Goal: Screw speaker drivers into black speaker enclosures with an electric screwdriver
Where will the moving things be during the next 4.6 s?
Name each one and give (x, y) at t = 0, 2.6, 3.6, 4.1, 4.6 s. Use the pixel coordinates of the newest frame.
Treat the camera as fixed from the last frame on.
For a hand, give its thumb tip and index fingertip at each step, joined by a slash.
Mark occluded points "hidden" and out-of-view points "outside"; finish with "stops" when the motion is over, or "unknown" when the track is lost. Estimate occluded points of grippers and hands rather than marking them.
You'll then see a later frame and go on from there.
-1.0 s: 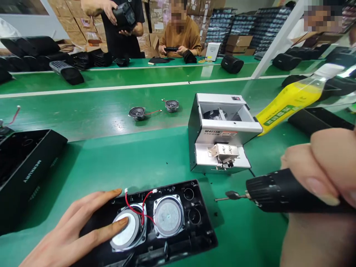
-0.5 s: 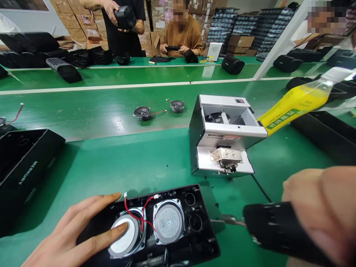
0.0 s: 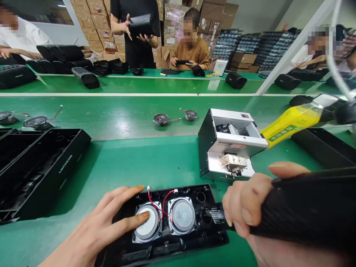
black electric screwdriver: (300, 208) (303, 204) (287, 190) (288, 171) outside
black speaker enclosure with two drivers: (164, 222) (171, 231) (172, 224) (171, 222) (166, 223)
left hand: (129, 250)/(148, 216) outside/(182, 215) outside/(182, 216) outside/(183, 217) (158, 266)/(176, 208)

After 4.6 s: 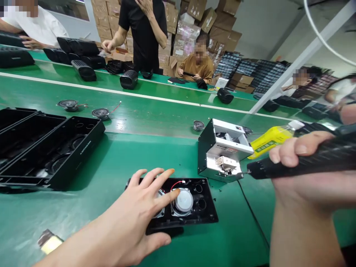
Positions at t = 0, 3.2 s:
black electric screwdriver: (317, 157) (179, 196)
black speaker enclosure with two drivers: (171, 202) (154, 209)
left hand: (163, 234)/(180, 191) (139, 248)/(148, 207)
right hand: outside/(337, 108) (190, 178)/(176, 185)

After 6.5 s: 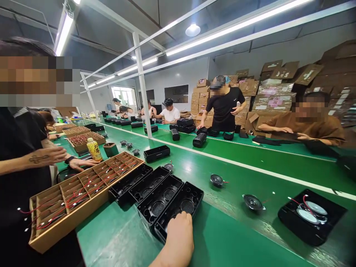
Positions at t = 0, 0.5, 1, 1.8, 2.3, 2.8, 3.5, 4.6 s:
black speaker enclosure: (181, 209) hidden hidden outside stops
round speaker driver with red wire: (217, 180) (217, 180) (217, 180) (215, 207) (188, 224) (190, 224) (229, 237) (207, 252)
round speaker driver with red wire: (253, 202) (253, 202) (260, 203) (278, 210) (273, 230) (266, 258) (266, 264) outside

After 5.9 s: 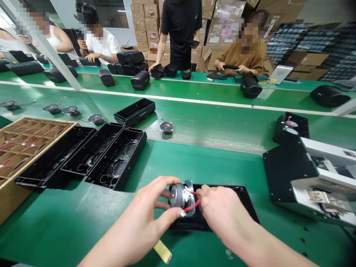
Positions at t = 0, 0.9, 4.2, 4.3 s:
black speaker enclosure: (214, 208) (214, 208) (207, 201) (204, 201)
round speaker driver with red wire: (182, 197) (192, 204) (211, 198) (211, 198)
round speaker driver with red wire: hidden (219, 205) (227, 204) (227, 204)
left hand: (181, 208)/(182, 188) (192, 210)/(199, 205) (227, 230)/(231, 196) (220, 223)/(231, 200)
right hand: (211, 200)/(205, 204) (228, 209)/(221, 206) unknown

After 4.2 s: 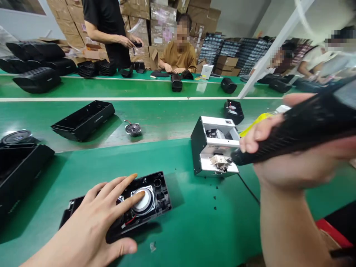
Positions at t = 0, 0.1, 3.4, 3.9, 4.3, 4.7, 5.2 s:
black electric screwdriver: (303, 128) (304, 121) (284, 152) (261, 157) (240, 162) (217, 167) (220, 160)
black speaker enclosure: (120, 208) (118, 209) (147, 218) (149, 218) (151, 220) stops
left hand: (138, 230)/(144, 190) (134, 225)/(144, 195) (148, 234)/(167, 209) (147, 238)/(166, 210) (152, 247)/(167, 212) (154, 249)/(166, 213) (156, 244)/(167, 211)

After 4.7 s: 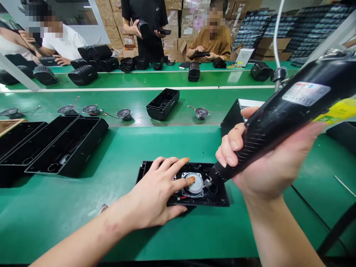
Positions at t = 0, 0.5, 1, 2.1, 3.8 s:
black electric screwdriver: (275, 119) (281, 110) outside outside outside
left hand: (184, 207)/(195, 182) (185, 204)/(197, 181) (178, 198)/(195, 178) (255, 210)/(254, 236) (182, 195)/(200, 177)
right hand: outside/(245, 116) (354, 105)/(243, 113) unknown

